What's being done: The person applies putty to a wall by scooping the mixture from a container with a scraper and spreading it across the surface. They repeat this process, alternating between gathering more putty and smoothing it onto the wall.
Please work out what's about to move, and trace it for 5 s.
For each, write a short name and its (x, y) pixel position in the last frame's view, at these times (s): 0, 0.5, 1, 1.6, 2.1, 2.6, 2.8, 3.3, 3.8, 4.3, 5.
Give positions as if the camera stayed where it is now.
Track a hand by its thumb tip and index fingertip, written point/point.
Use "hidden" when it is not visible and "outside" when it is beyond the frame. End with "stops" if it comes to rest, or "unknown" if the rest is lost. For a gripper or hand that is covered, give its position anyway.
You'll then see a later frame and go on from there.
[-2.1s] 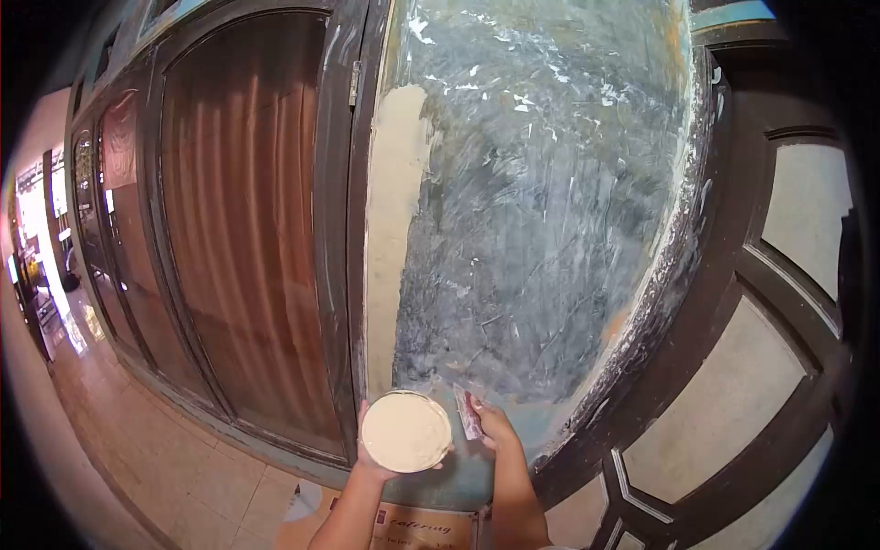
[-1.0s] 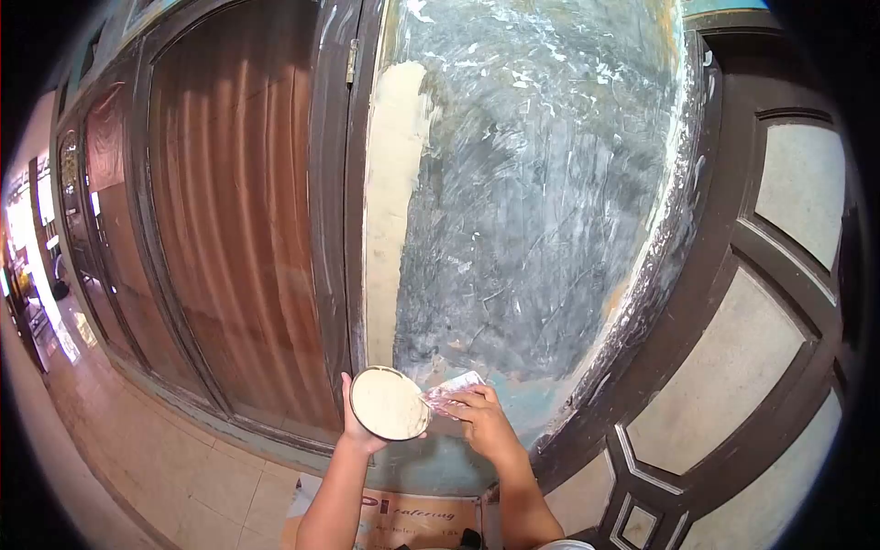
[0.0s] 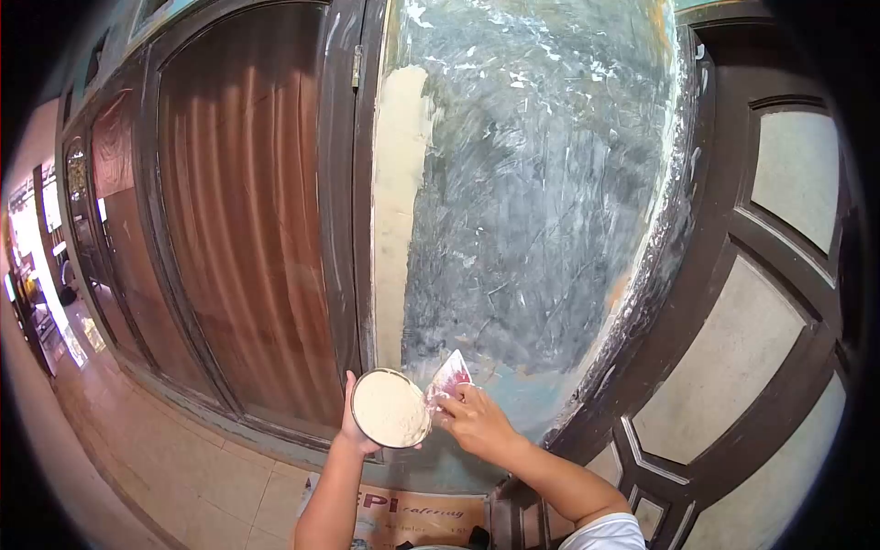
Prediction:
round container of cream putty: (390, 408) (389, 411) (376, 452) (304, 473) (297, 474) (288, 477) (287, 477) (295, 469) (291, 462) (340, 428) (376, 402)
red plastic putty scraper: (448, 379) (448, 372) (442, 366) (409, 377) (415, 365) (402, 382) (415, 355) (397, 380) (402, 360) (400, 356) (434, 356)
left hand: (344, 371)/(404, 378) (344, 373)/(406, 378) (331, 419)/(377, 413) (257, 453)/(299, 441) (249, 468)/(277, 441) (239, 462)/(271, 443) (237, 465)/(268, 445) (246, 453)/(282, 436) (241, 446)/(284, 427) (291, 403)/(353, 393) (322, 367)/(399, 364)
right hand: (446, 424)/(439, 415) (448, 417)/(437, 406) (454, 388)/(442, 376) (416, 382)/(415, 380) (423, 373)/(421, 371) (410, 387)/(408, 383) (420, 363)/(419, 363) (409, 375)/(405, 373) (411, 359)/(410, 358) (422, 375)/(407, 367) (456, 385)/(439, 378)

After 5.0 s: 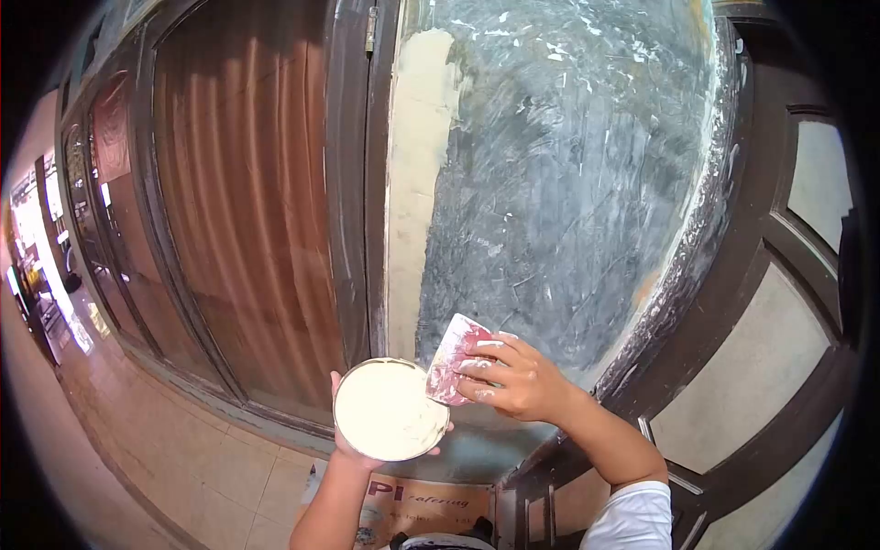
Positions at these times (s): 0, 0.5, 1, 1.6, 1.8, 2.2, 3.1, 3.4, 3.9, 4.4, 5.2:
round container of cream putty: (390, 410) (411, 414) (331, 441) (298, 443) (298, 441) (298, 434) (292, 439) (292, 446) (280, 453) (294, 440) (286, 440)
red plastic putty scraper: (458, 360) (474, 364) (436, 369) (434, 348) (425, 376) (431, 345) (432, 335) (446, 297) (433, 328) (422, 379) (425, 338)
left hand: (330, 369)/(417, 368) (353, 371)/(437, 372) (276, 418)/(339, 404) (245, 425)/(301, 404) (248, 424)/(301, 403) (246, 416)/(302, 395) (241, 422)/(294, 401) (245, 431)/(290, 410) (230, 442)/(273, 417) (245, 428)/(295, 405) (235, 427)/(287, 401)
right hand: (481, 394)/(463, 386) (498, 394)/(479, 385) (447, 373)/(445, 368) (442, 354)/(441, 352) (435, 371)/(437, 372) (435, 358)/(438, 360) (441, 337)/(441, 333) (451, 314)/(450, 312) (443, 334)/(443, 328) (429, 374)/(428, 370) (435, 344)/(436, 341)

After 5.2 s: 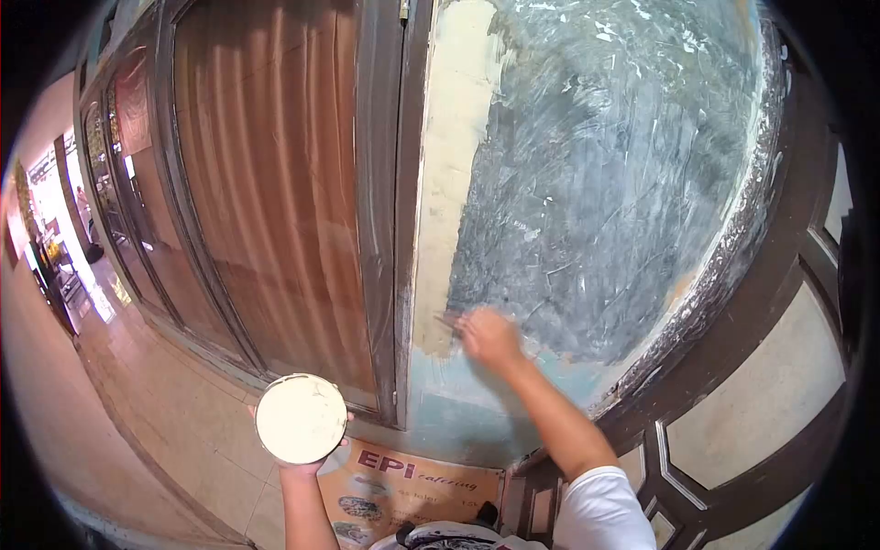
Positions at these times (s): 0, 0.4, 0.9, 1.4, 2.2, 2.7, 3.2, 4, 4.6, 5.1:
round container of cream putty: (301, 419) (301, 421) (309, 424) (330, 418) (376, 391) (380, 386) (348, 393) (322, 402) (311, 407) (311, 409)
red plastic putty scraper: (452, 320) (471, 293) (463, 306) (487, 258) (474, 363) (467, 364) (480, 315) (467, 308) (452, 349) (463, 304)
left hand: (249, 405)/(305, 380) (252, 403)/(307, 381) (258, 404)/(317, 385) (275, 400)/(338, 380) (310, 361)/(386, 345) (309, 351)/(393, 340) (285, 367)/(363, 352) (261, 384)/(330, 363) (252, 392)/(319, 369) (250, 394)/(317, 370)
right hand: (462, 328)/(463, 325) (479, 297)/(481, 295) (471, 314)/(475, 314) (515, 267)/(515, 256) (493, 403)/(472, 391) (489, 407)/(471, 392) (494, 312)/(495, 304) (474, 307)/(475, 306) (457, 345)/(461, 341) (472, 306)/(477, 300)

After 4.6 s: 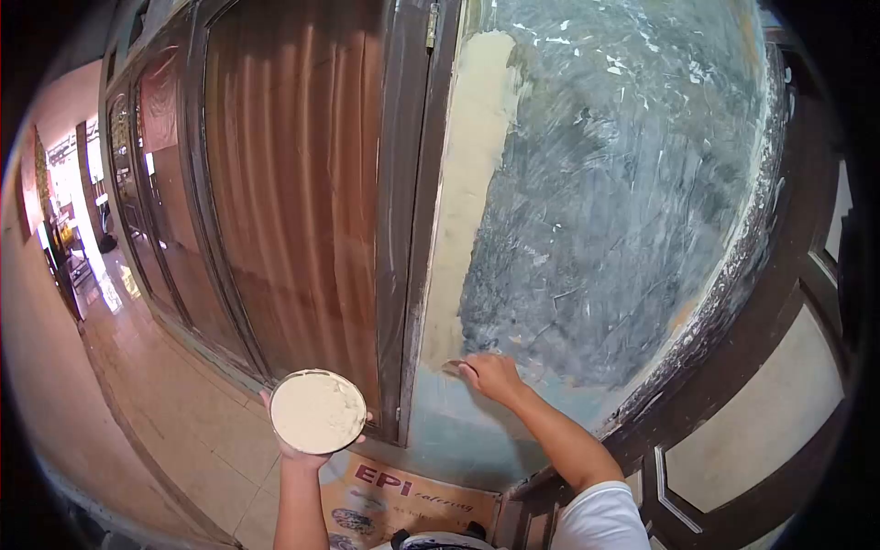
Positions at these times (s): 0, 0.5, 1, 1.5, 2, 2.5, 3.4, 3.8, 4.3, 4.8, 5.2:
round container of cream putty: (318, 411) (317, 413) (308, 411) (303, 418) (303, 419) (304, 418) (332, 408) (377, 390) (397, 394) (407, 399) (387, 398)
red plastic putty scraper: (458, 367) (472, 323) (508, 280) (488, 309) (456, 355) (457, 372) (513, 270) (480, 351) (496, 359) (496, 358) (501, 310)
left hand: (261, 391)/(328, 375) (259, 393)/(327, 376) (252, 393)/(313, 375) (248, 397)/(310, 377) (249, 399)/(311, 378) (251, 399)/(311, 378) (273, 382)/(347, 367) (307, 351)/(399, 342) (324, 351)/(426, 350) (341, 350)/(437, 355) (325, 361)/(412, 354)
right hand: (463, 363)/(468, 360) (480, 326)/(485, 321) (510, 284)/(511, 281) (496, 310)/(495, 309) (461, 356)/(466, 352) (463, 365)/(468, 364) (541, 283)/(542, 269) (504, 393)/(486, 378) (515, 406)/(497, 388) (517, 394)/(501, 381) (516, 316)/(517, 307)

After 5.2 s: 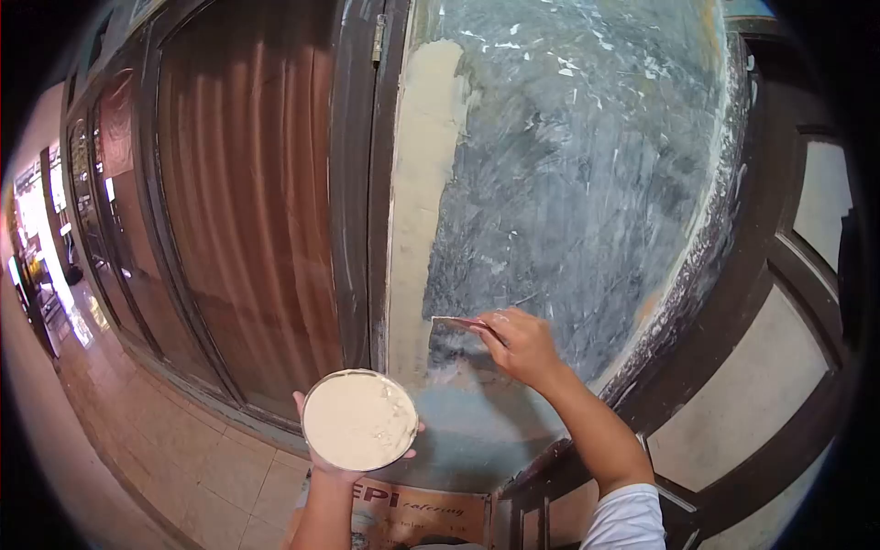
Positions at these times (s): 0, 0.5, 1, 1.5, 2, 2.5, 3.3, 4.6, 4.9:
round container of cream putty: (359, 421) (323, 416) (340, 417) (334, 418) (294, 384) (292, 407) (289, 419) stops
red plastic putty scraper: (462, 323) (450, 311) (440, 326) (466, 288) (439, 330) (437, 349) (437, 355) (453, 321) (431, 360)
left hand: (293, 389)/(378, 375) (259, 397)/(328, 369) (274, 400)/(347, 373) (269, 405)/(338, 375) (234, 365)/(304, 340) (235, 392)/(293, 364) (233, 409)/(288, 377) stops
right hand: (478, 328)/(478, 319) (457, 304)/(460, 302) (449, 327)/(449, 322) (476, 284)/(474, 279) (448, 326)/(453, 324) (435, 348)/(444, 347) (439, 346)/(448, 346) (449, 322)/(464, 324) (432, 346)/(444, 344)

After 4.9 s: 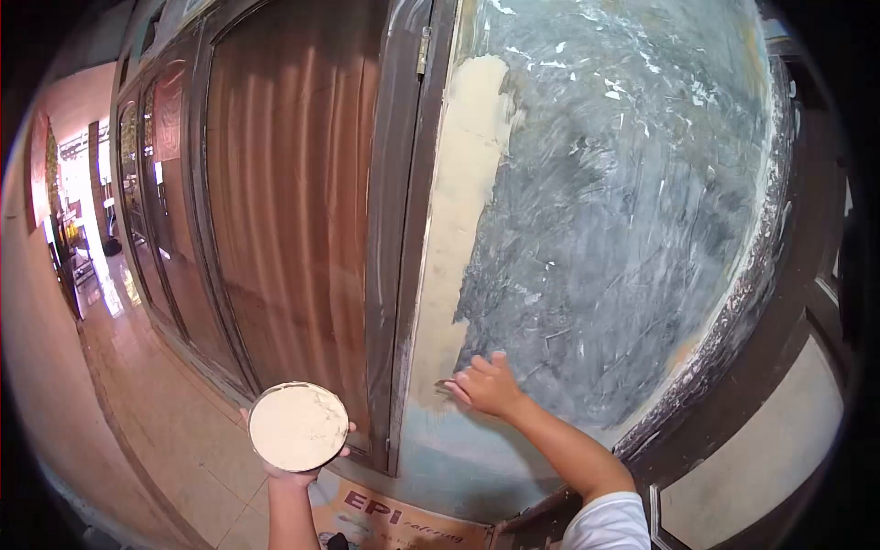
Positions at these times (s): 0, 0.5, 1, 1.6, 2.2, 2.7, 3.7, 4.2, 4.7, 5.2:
round container of cream putty: (298, 426) (306, 427) (410, 397) (430, 383) (428, 382) (339, 394) (308, 372) (303, 379) (303, 388) (298, 405)
red plastic putty scraper: (451, 385) (459, 357) (526, 353) (537, 352) (527, 335) (482, 320) (503, 273) (461, 337) (503, 278) (491, 289)
left hand: (241, 408)/(303, 387) (247, 403)/(314, 382) (337, 358)/(434, 349) (357, 341)/(448, 330) (361, 338)/(454, 335) (276, 366)/(356, 351) (253, 344)/(323, 330) (245, 354)/(318, 337) (244, 364)/(317, 347) (240, 383)/(306, 362)
right hand: (454, 372)/(467, 371) (456, 358)/(472, 356) (557, 383)/(547, 369) (556, 397)/(544, 380) (555, 361)/(540, 343) (485, 317)/(496, 298) (496, 275)/(516, 264) (457, 339)/(473, 326) (496, 279)/(516, 270) (491, 280)/(512, 271)

